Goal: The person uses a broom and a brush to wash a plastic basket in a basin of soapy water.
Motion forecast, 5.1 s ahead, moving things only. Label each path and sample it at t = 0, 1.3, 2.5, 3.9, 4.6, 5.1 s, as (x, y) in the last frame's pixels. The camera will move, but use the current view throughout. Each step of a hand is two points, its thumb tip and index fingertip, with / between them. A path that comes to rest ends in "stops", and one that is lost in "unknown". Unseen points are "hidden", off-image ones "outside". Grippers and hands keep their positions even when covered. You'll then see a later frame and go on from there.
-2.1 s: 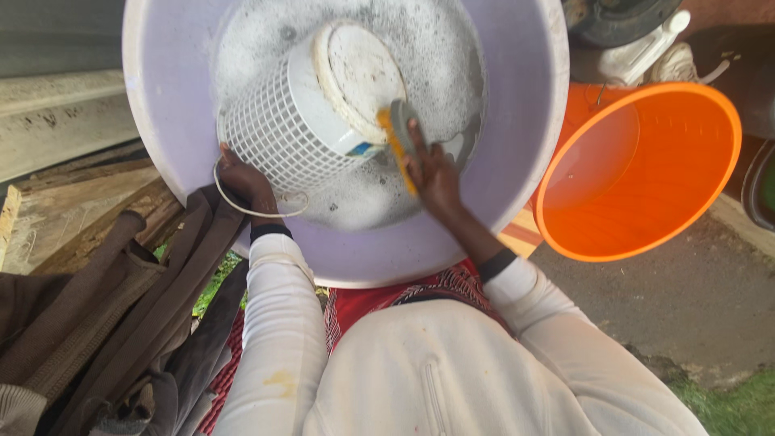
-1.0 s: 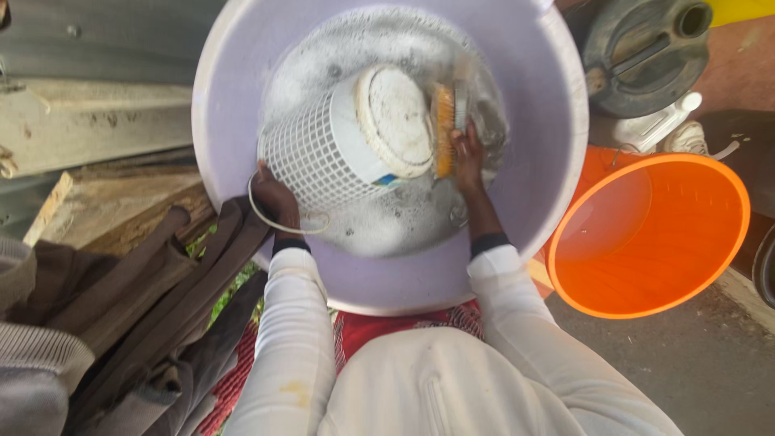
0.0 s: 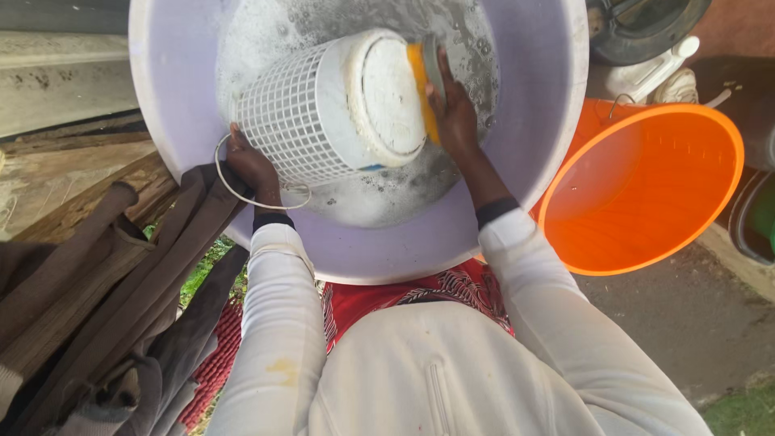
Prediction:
white plastic mesh basket: (327, 109) (337, 125) (339, 125) (345, 99) (336, 110) (326, 110)
grey scrub brush with yellow bristles: (427, 85) (402, 134) (409, 158) (434, 158) (391, 83) (449, 107)
left hand: (235, 131)/(240, 129) (245, 131)/(254, 133) (244, 127)/(255, 137) (250, 118)/(262, 127) (249, 121)/(256, 123) (247, 139)/(258, 145)
right hand: (420, 94)/(437, 52) (419, 147)/(387, 115) (412, 178)/(400, 134) (423, 183)/(424, 150) (398, 120)/(401, 79) (446, 81)/(458, 85)

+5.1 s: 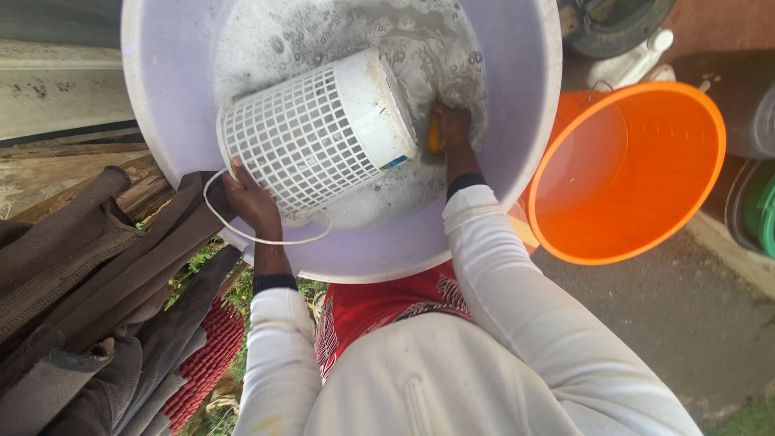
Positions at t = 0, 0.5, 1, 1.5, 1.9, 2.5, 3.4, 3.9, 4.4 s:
white plastic mesh basket: (315, 133) (309, 134) (311, 125) (321, 128) (330, 135) (353, 148) (362, 158) (376, 147) (375, 157)
grey scrub brush with yellow bristles: (436, 127) (371, 100) (382, 59) (387, 95) (398, 138) (425, 108) (339, 111) (424, 155) (480, 180)
left hand: (236, 163)/(248, 169) (267, 171)/(267, 174) (287, 183)/(276, 182) (258, 136)/(249, 145) (267, 139)/(273, 146) (292, 174)/(292, 178) (309, 220)/(304, 188) (317, 197)/(320, 192) (319, 201)/(300, 177)
right hand: (431, 103)/(444, 105) (379, 117)/(379, 98) (385, 76)/(390, 37) (391, 110)/(398, 85) (404, 137)/(413, 117) (416, 109)/(424, 80) (349, 129)/(348, 101) (420, 164)/(433, 127) (468, 197)/(499, 160)

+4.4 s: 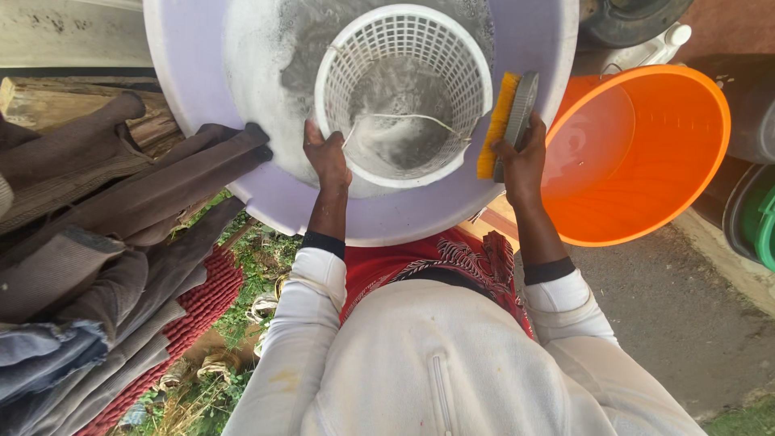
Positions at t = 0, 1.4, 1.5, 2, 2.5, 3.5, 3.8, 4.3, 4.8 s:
white plastic mesh basket: (403, 97) (437, 70) (439, 73) (457, 84) (458, 80) (467, 81) (465, 84) (455, 91) (448, 96)
grey scrub brush with yellow bristles: (509, 126) (414, 121) (419, 107) (401, 129) (397, 124) (441, 29) (456, 21) (473, 35) (511, 89)
left hand: (342, 136)/(325, 109) (400, 78)/(387, 50) (403, 80)/(389, 51) (401, 80)/(387, 57) (389, 75)/(373, 59) (400, 100)/(388, 46) (397, 108)/(385, 56) (392, 122)/(377, 75) (363, 100)/(369, 74)
right hand: (495, 142)/(530, 107) (381, 108)/(383, 99) (389, 115)/(395, 106) (402, 130)/(410, 109) (402, 130)/(414, 101) (437, 66)/(443, 48) (447, 57)/(448, 15) (465, 60)/(488, 17) (491, 118)/(524, 72)

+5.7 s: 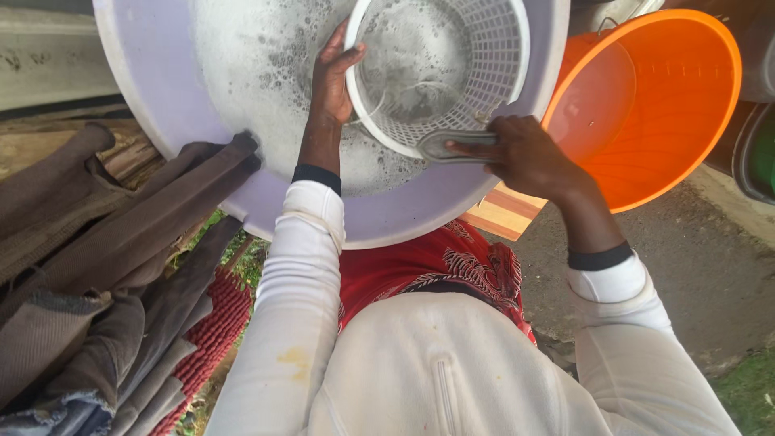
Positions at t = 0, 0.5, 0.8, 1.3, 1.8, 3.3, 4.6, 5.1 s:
white plastic mesh basket: (436, 67) (435, 56) (429, 75) (411, 51) (383, 36) (391, 39) (384, 50) (388, 43)
grey scrub brush with yellow bristles: (466, 147) (500, 133) (438, 23) (368, 87) outside outside (444, 21) (417, 77)
left hand: (364, 54)/(352, 15) (355, 57)/(339, 14) (352, 109)/(331, 62) (356, 85)/(344, 44) (348, 45)/outside (355, 34)/outside (344, 38)/outside (351, 44)/outside
right hand: (478, 171)/(443, 151) (507, 140)/(480, 127) (441, 61)/(437, 15) (357, 80)/(349, 67) (433, 32)/(423, 3) (403, 11)/outside (430, 40)/(411, 4) (419, 96)/(399, 69)

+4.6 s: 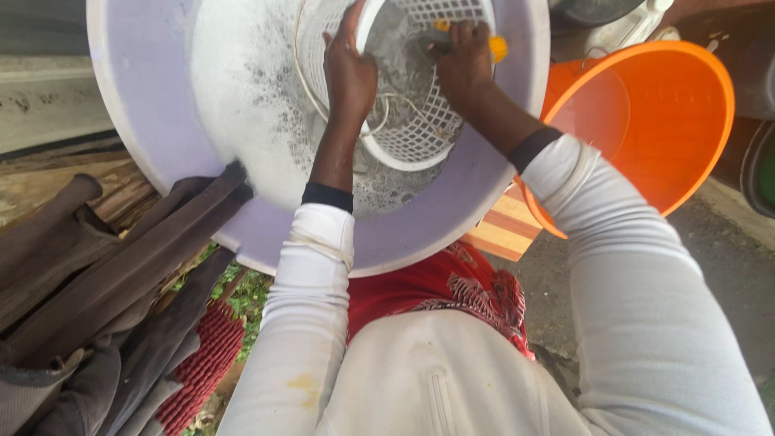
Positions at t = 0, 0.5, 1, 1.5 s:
grey scrub brush with yellow bristles: (460, 44) (433, 98) (430, 112) (425, 111)
left hand: (362, 61)/(361, 0) (370, 66)/(368, 6) (373, 85)/(374, 30) (369, 103)/(366, 56)
right hand: (446, 62)/(426, 28) (435, 117)/(415, 92) (435, 123)/(415, 103) (426, 137)/(417, 111)

